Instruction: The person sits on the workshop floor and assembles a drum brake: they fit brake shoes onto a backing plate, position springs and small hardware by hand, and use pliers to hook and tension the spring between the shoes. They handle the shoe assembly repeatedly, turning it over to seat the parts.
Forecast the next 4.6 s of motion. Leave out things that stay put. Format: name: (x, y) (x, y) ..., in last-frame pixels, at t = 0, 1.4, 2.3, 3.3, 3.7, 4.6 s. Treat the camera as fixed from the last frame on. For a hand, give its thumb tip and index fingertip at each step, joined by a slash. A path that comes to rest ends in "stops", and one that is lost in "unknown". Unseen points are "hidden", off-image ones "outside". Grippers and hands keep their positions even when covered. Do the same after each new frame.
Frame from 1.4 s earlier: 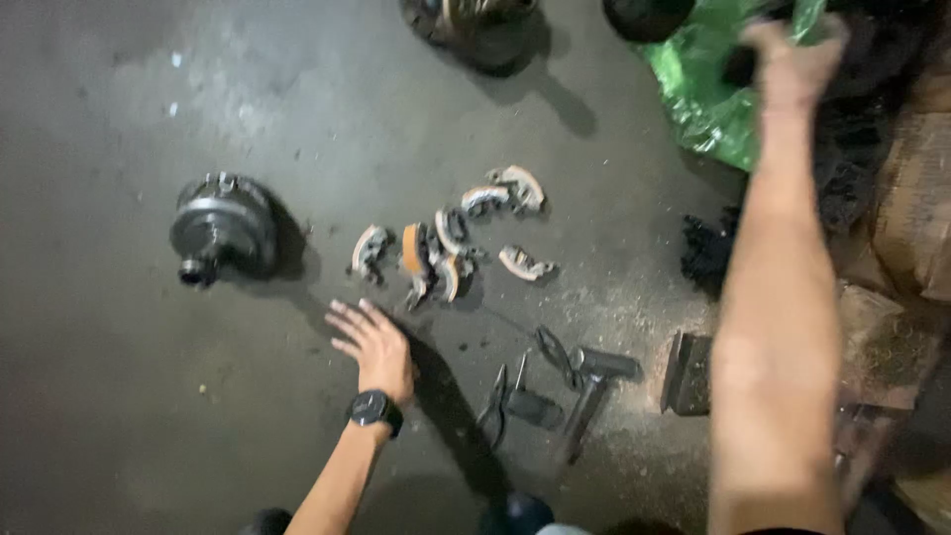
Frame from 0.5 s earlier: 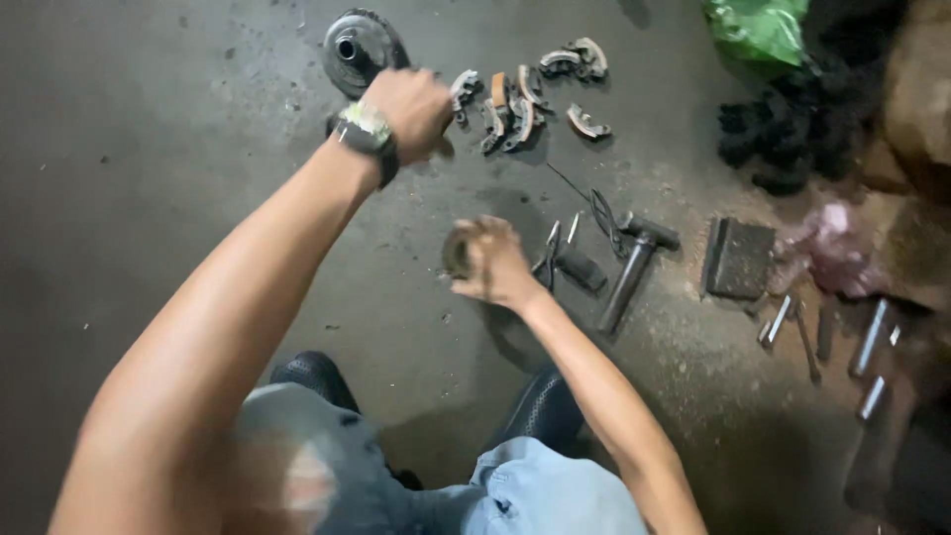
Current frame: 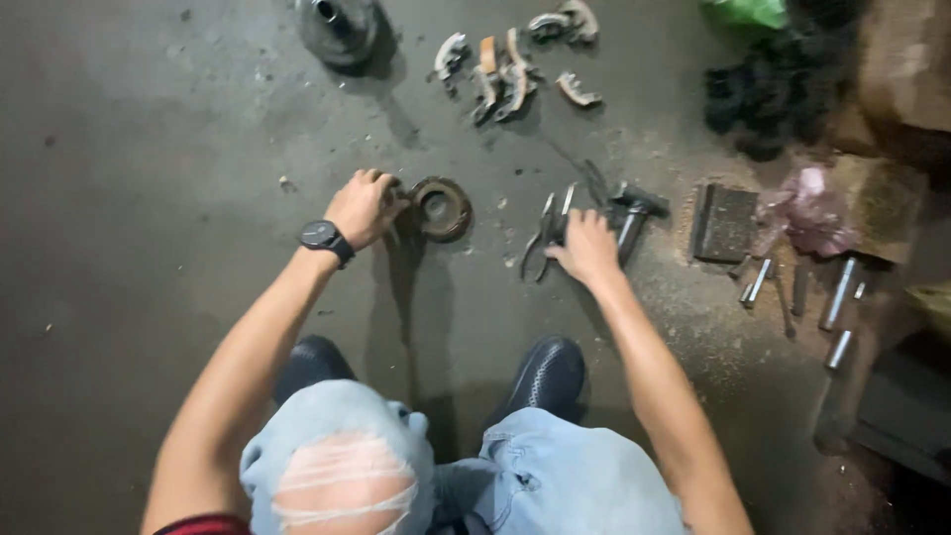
stubby black-handled screwdriver: (562, 230) (473, 210) (464, 212) (490, 169) (480, 170) (475, 191)
left hand: (399, 210)/(394, 188) (432, 235)/(411, 159) (426, 195)/(423, 185) (429, 197)/(433, 180) (434, 205)/(439, 190) (443, 233)/(410, 162)
right hand: (549, 254)/(577, 214) (454, 206)/(449, 187) (469, 209)/(444, 194) (475, 167)/(480, 162) (473, 172)/(479, 167) (455, 188)/(454, 166)

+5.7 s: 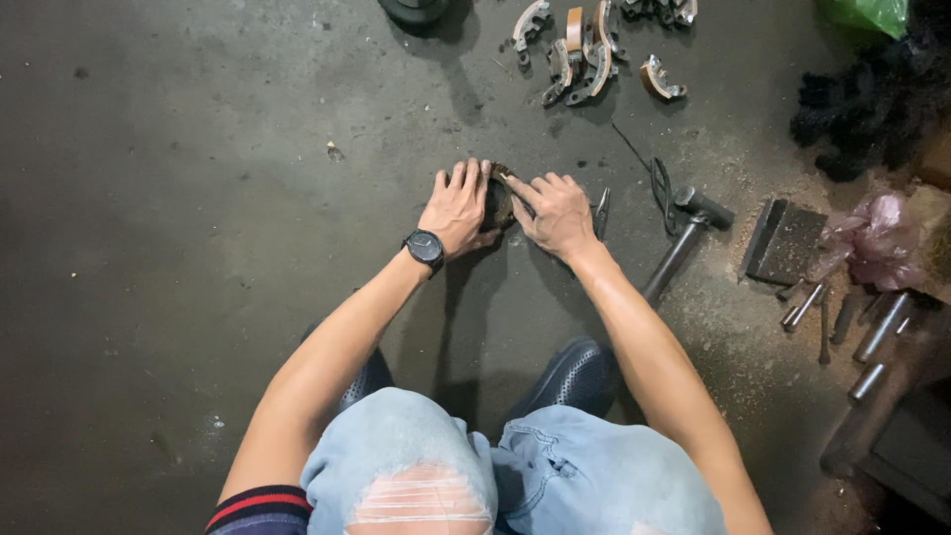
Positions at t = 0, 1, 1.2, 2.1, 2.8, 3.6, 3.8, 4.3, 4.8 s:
round dark backing plate (shoe assembly base): (492, 199) (499, 218) (502, 218) (500, 212) (493, 194) (493, 190) (494, 190) (493, 205) (492, 207)
thin rusty retaining ring: (495, 198) (499, 214) (502, 215) (503, 211) (496, 192) (495, 190) (496, 189) hidden hidden
stubby black-handled screwdriver: (522, 198) (519, 196) (511, 192) (550, 173) (551, 175) (526, 194) (527, 194) (516, 193) (505, 192)
left hand: (492, 237)/(481, 160) (485, 192)/(484, 174) (487, 191)/(486, 173) (479, 197)/(491, 178) (494, 237)/(487, 149) (494, 225)/(475, 150) (496, 226)/(476, 151) (479, 188)/(489, 168) (480, 193)/(491, 170)
right hand: (514, 199)/(511, 178) (534, 210)/(508, 188) (513, 201)/(505, 188) (546, 178)/(550, 177) (541, 176)/(549, 166) (521, 197)/(520, 177) (521, 196)/(520, 176) (524, 212)/(507, 189) (503, 200)/(504, 196)

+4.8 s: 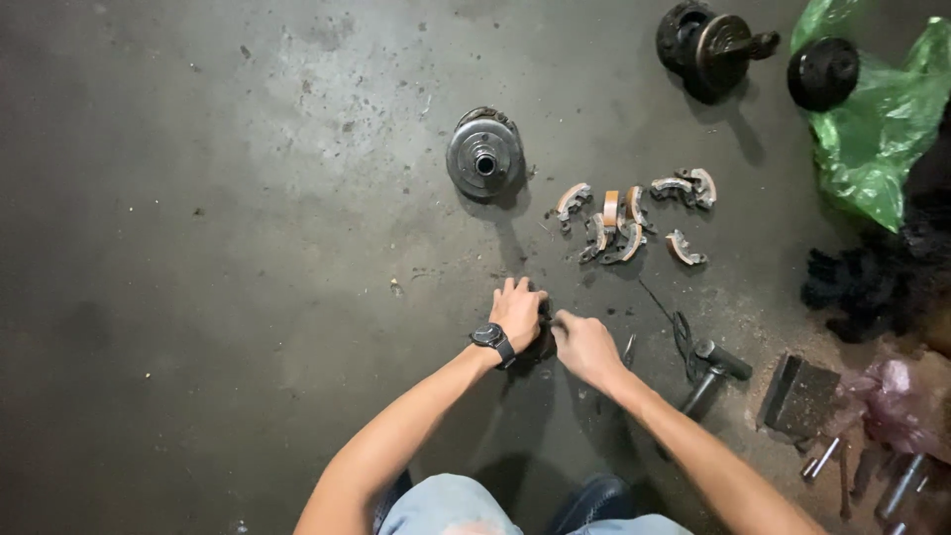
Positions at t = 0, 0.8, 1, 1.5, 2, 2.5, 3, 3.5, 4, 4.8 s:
thin rusty retaining ring: hidden hidden (539, 322) (539, 322) (542, 309) (539, 313) (537, 316) (506, 260) (517, 256) (517, 256)
metal hammer: (709, 380) (709, 380) (709, 380) (736, 364) (686, 362) (571, 337) (610, 334) (598, 330) (603, 339) (577, 339)
stubby black-handled screwdriver: (557, 322) (587, 298) (596, 298) (611, 279) stops
left hand: (533, 321)/(543, 300) (532, 327)/(539, 317) (516, 310)/(525, 292) (513, 265)/(517, 249) (544, 355)/(544, 283) (552, 362)/(548, 293) (522, 310)/(535, 291) (491, 250)/(496, 238) (545, 371)/(543, 299) (563, 354)/(547, 275)
right hand: (554, 330)/(555, 326) (556, 305)/(569, 281) (584, 319)/(590, 303) (709, 369)/(747, 372) (667, 383)/(667, 364) (574, 369)/(585, 338) (605, 361)/(614, 337) (600, 359)/(610, 332) (598, 373)/(604, 347) (584, 381)/(593, 351)

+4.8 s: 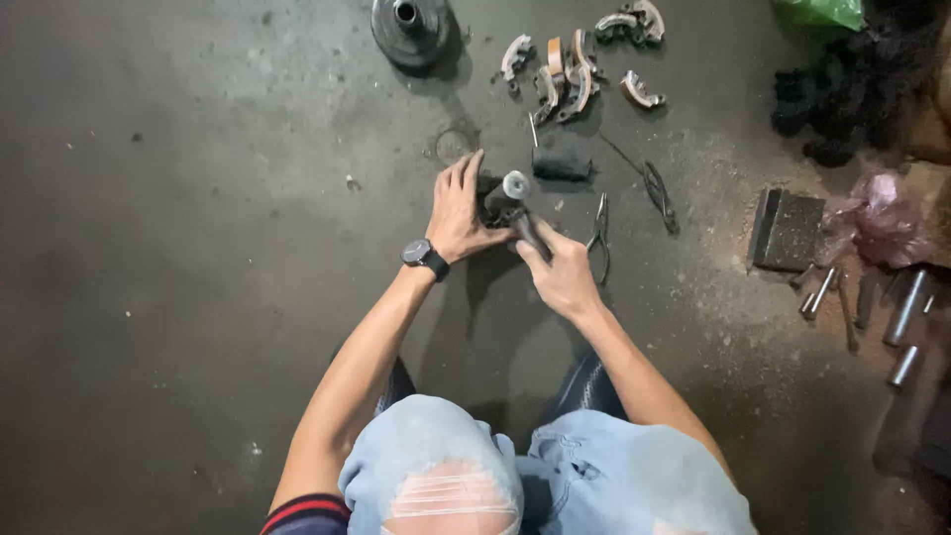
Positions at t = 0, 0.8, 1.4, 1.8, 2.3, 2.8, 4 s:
round dark backing plate (shoe assembly base): (495, 205) (534, 210) (526, 226) (519, 237) (518, 231) stops
metal hammer: (519, 214) (739, 196) (720, 195) stops
dark worn curved brake shoe: hidden hidden hidden hidden hidden (535, 167) (527, 191)
dark worn curved brake shoe: hidden hidden hidden hidden hidden (494, 208) (460, 172)
left hand: (508, 232)/(476, 150) (502, 206)/(490, 171) (500, 220)/(493, 196) (494, 228)/(484, 213) (500, 218)/(485, 212) (495, 202)/(495, 204) (465, 175)/(466, 145)
right hand: (523, 250)/(532, 221) (705, 212)/(722, 199) (531, 218)/(540, 203) (526, 233)/(540, 223) (532, 221)/(532, 206) (538, 175)/(547, 163) (530, 214)/(531, 201)

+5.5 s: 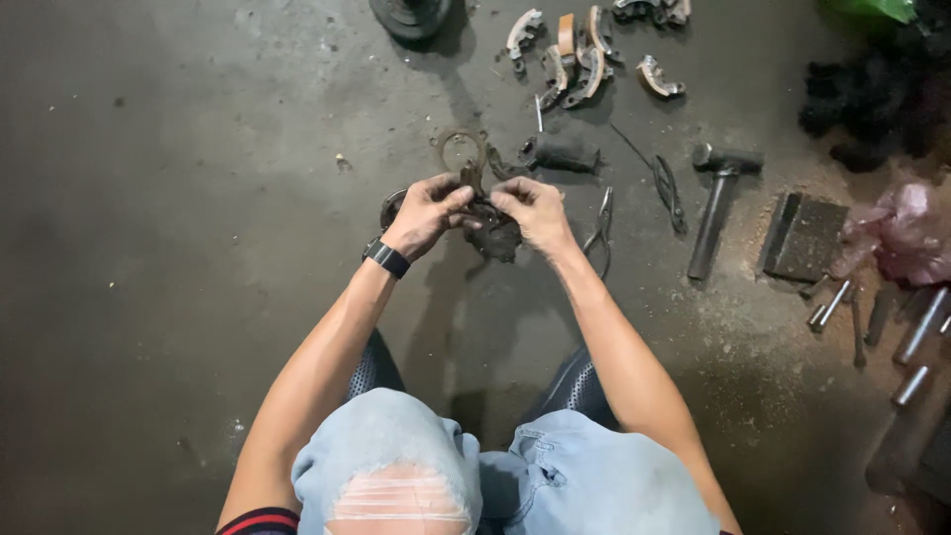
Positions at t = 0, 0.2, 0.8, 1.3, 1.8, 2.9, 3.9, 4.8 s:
thin metal pick: (630, 144) (630, 144) (646, 142) (767, 119) (479, 207) hidden hidden (477, 210)
dark worn curved brake shoe: (505, 165) (505, 165) (505, 165) (505, 165) (505, 165) (522, 169) (484, 213) (478, 196)
dark worn curved brake shoe: (473, 189) (472, 199) (465, 181) (469, 190) (473, 192) (460, 207) hidden hidden
left hand: (467, 189)/(476, 182) (469, 196)/(469, 185) (463, 186)/(463, 165) (465, 193)/(477, 162) (466, 199)/(478, 169) (460, 224)/(460, 199) (477, 205)/(498, 200) (474, 198)/(494, 180)
right hand: (501, 194)/(499, 190) (501, 199)/(501, 197) (643, 163)/(651, 151) (741, 135)/(757, 127) (513, 213)/(513, 201) (533, 173)/(552, 167) (523, 200)/(524, 182) (511, 207)/(515, 197)

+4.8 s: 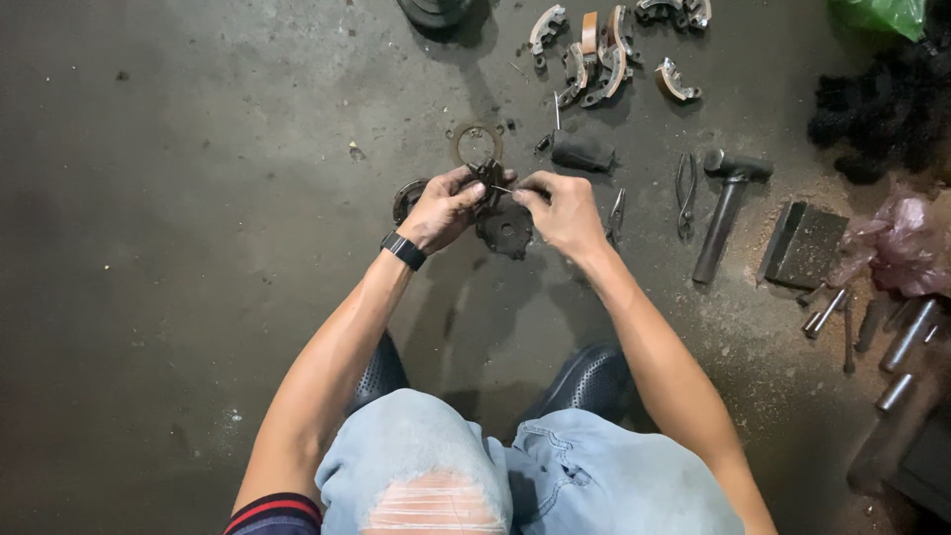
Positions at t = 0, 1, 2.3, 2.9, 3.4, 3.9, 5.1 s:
thin metal pick: (502, 189) (542, 171) hidden hidden hidden hidden hidden
dark worn curved brake shoe: (484, 183) (475, 176) (394, 151) (378, 153) stops
dark worn curved brake shoe: hidden hidden (434, 203) (452, 186) (364, 100) (339, 99) (339, 99)
dark worn curved brake shoe: (407, 198) (407, 198) (407, 198) (407, 198) (407, 198) (431, 169) (526, 206)
left hand: (481, 184)/(500, 167) (484, 191)/(481, 167) (399, 163)/(396, 139) (451, 197)/(447, 171) (372, 122)/(360, 98) (440, 178)/(436, 160) (527, 225)/(540, 208)
right hand: (518, 194)/(522, 185) (548, 180)/(549, 169) (577, 163)/(605, 141) (521, 177)/(518, 158) (516, 185)/(514, 171) (529, 186)/(530, 173) (525, 239)/(553, 231)

